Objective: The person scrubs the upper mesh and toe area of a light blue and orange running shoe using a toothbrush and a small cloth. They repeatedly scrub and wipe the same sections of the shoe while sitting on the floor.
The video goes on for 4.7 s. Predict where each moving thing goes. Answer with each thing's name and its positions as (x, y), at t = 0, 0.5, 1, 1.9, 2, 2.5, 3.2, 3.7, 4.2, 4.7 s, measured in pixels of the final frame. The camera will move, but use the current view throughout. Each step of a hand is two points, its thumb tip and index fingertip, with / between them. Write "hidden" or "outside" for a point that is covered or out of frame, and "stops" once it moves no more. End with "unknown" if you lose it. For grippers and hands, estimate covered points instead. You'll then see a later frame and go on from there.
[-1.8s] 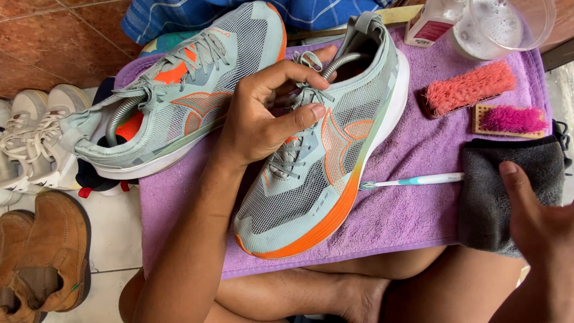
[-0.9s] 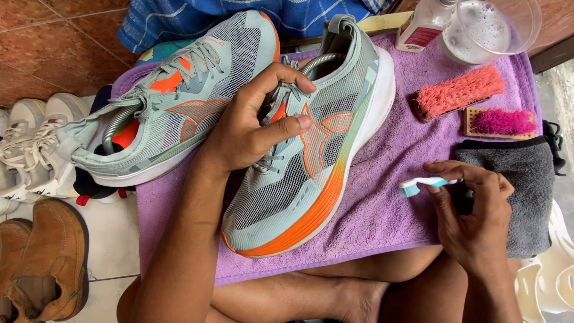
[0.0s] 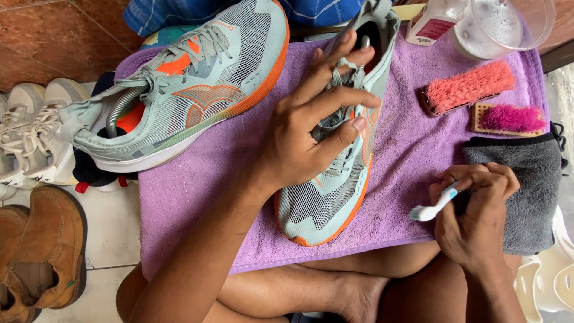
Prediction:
white and teal toothbrush: (451, 192) (382, 195) (375, 196) (382, 191) (372, 199) (371, 204) (376, 210) (380, 206) (381, 205) (385, 202)
left hand: (362, 117)/(377, 108) (367, 157)/(358, 170) (373, 150)/(369, 163) (371, 150)/(366, 165) (372, 148)/(367, 164) (372, 147)/(366, 165) (374, 149)/(364, 167) stops
right hand: (440, 187)/(463, 187) (361, 215)/(391, 191) (350, 226)/(384, 201) (350, 224)/(384, 194) (345, 231)/(378, 203) (343, 234)/(380, 207) (342, 236)/(384, 209) (347, 228)/(391, 202) (347, 228)/(390, 203) (350, 223)/(395, 200)

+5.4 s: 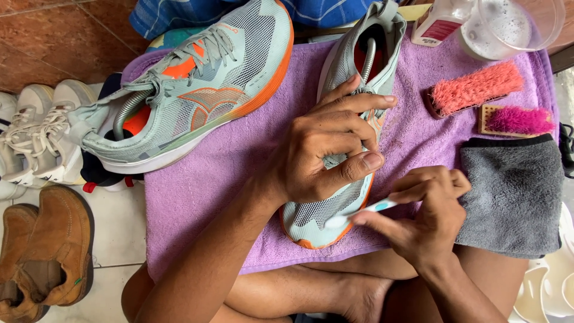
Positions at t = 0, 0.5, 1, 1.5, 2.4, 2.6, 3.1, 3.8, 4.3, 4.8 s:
white and teal toothbrush: (386, 205) (380, 208) (374, 212) (370, 216) (375, 214) (369, 220) (376, 211) (389, 202) (387, 207) (390, 208)
right hand: (354, 221)/(398, 200) (347, 231)/(388, 206) (347, 236)/(384, 212) (346, 241)/(385, 216) (347, 238)/(385, 213) (343, 246)/(380, 219) (347, 232)/(388, 208) (355, 217)/(394, 200) (354, 224)/(391, 205) (353, 223)/(391, 206)

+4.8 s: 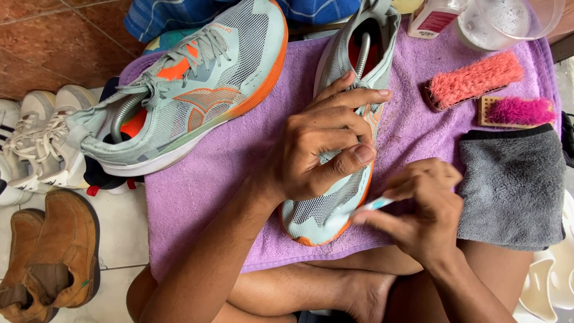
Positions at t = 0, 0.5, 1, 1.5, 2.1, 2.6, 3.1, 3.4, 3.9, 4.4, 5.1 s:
white and teal toothbrush: (380, 203) (383, 207) (412, 201) (423, 205) (419, 187) stops
small grey cloth: (510, 187) (510, 187) (510, 187) (510, 187) (510, 187) (510, 187) (530, 235) (393, 234) (337, 289) (324, 279) (325, 289)
right hand: (353, 219)/(391, 201) (353, 226)/(390, 205) (391, 213)/(393, 186) (400, 215)/(396, 204) (414, 233)/(425, 213) (487, 172)/(561, 157) (510, 239)/(541, 198) (384, 217)/(403, 188) (342, 298)/(323, 256) (322, 297)/(314, 249) (327, 309)/(312, 262)

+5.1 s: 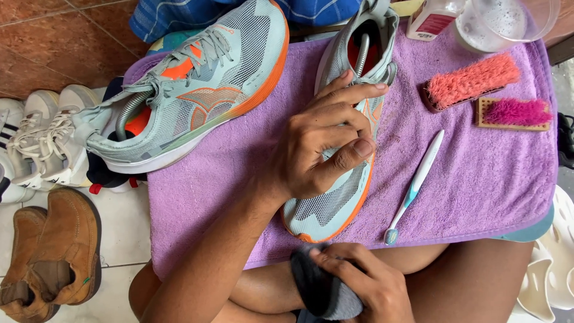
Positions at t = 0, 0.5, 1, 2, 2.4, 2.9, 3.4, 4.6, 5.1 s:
white and teal toothbrush: (416, 183) (416, 183) (417, 183) (425, 191) (405, 181) (390, 193) (395, 190) (400, 203) (403, 196)
small grey cloth: (325, 284) (506, 194) (495, 184) stops
left hand: (367, 142)/(362, 161) (364, 138)/(372, 164) (388, 146)/(365, 151) (374, 154)/(399, 145) (374, 155)/(399, 145) (373, 154)/(397, 146) (372, 153)/(397, 145) (378, 159)/(396, 144) (377, 159)/(396, 145)
right hand: (327, 305)/(312, 259) (500, 178)/(542, 145) (406, 179)/(438, 171) (409, 225)/(460, 176) (391, 201)/(422, 180) (371, 211)/(389, 203) (379, 205)/(395, 201) (365, 213)/(389, 213) (378, 211)/(402, 212)

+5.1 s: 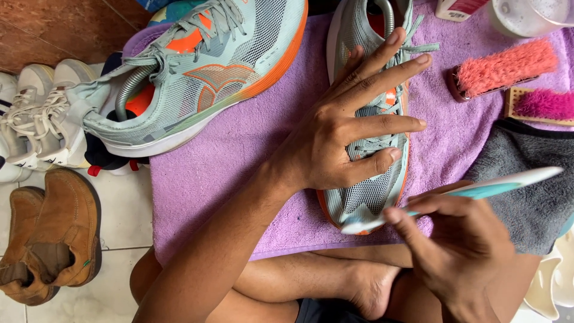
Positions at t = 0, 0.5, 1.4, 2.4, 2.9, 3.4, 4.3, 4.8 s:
white and teal toothbrush: (450, 197) (441, 186) (445, 185) (449, 196) (462, 183) (451, 185) (444, 163) (444, 163)
small grey cloth: (524, 188) (524, 188) (524, 188) (524, 188) (524, 188) (524, 188) (526, 174) (537, 185)
left hand: (399, 151)/(422, 136) (400, 151)/(423, 136) (398, 150)/(422, 136) (401, 152)/(420, 138) (401, 150)/(421, 138) (400, 151)/(420, 139) (399, 149)/(417, 138) (386, 135)/(423, 131)
right hand: (394, 206)/(421, 208) (408, 203)/(426, 200) (391, 201)/(414, 200) (398, 202)/(420, 208) (417, 190)/(438, 194) (416, 199)/(431, 198) (487, 170)/(526, 136) (547, 172)/(540, 160)

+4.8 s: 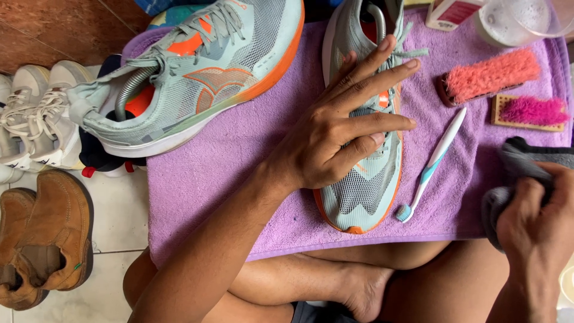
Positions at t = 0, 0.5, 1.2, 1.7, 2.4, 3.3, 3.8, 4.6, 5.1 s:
white and teal toothbrush: (433, 162) (433, 162) (433, 162) (433, 162) (435, 164) hidden hidden outside outside
small grey cloth: (522, 187) (461, 235) (406, 252) (372, 264) (498, 184) stops
left hand: (380, 136)/(415, 133) (388, 140)/(411, 136) (387, 137)/(409, 138) (376, 129)/(417, 112) (372, 123)/(407, 110) (367, 121)/(402, 113) (366, 122)/(402, 114) (368, 125)/(401, 112) (365, 121)/(400, 110)
right hand: (532, 175)/(525, 164) (467, 232)/(478, 205) (399, 249)/(388, 228) (367, 287)/(345, 245) (423, 162)/(458, 152) unknown

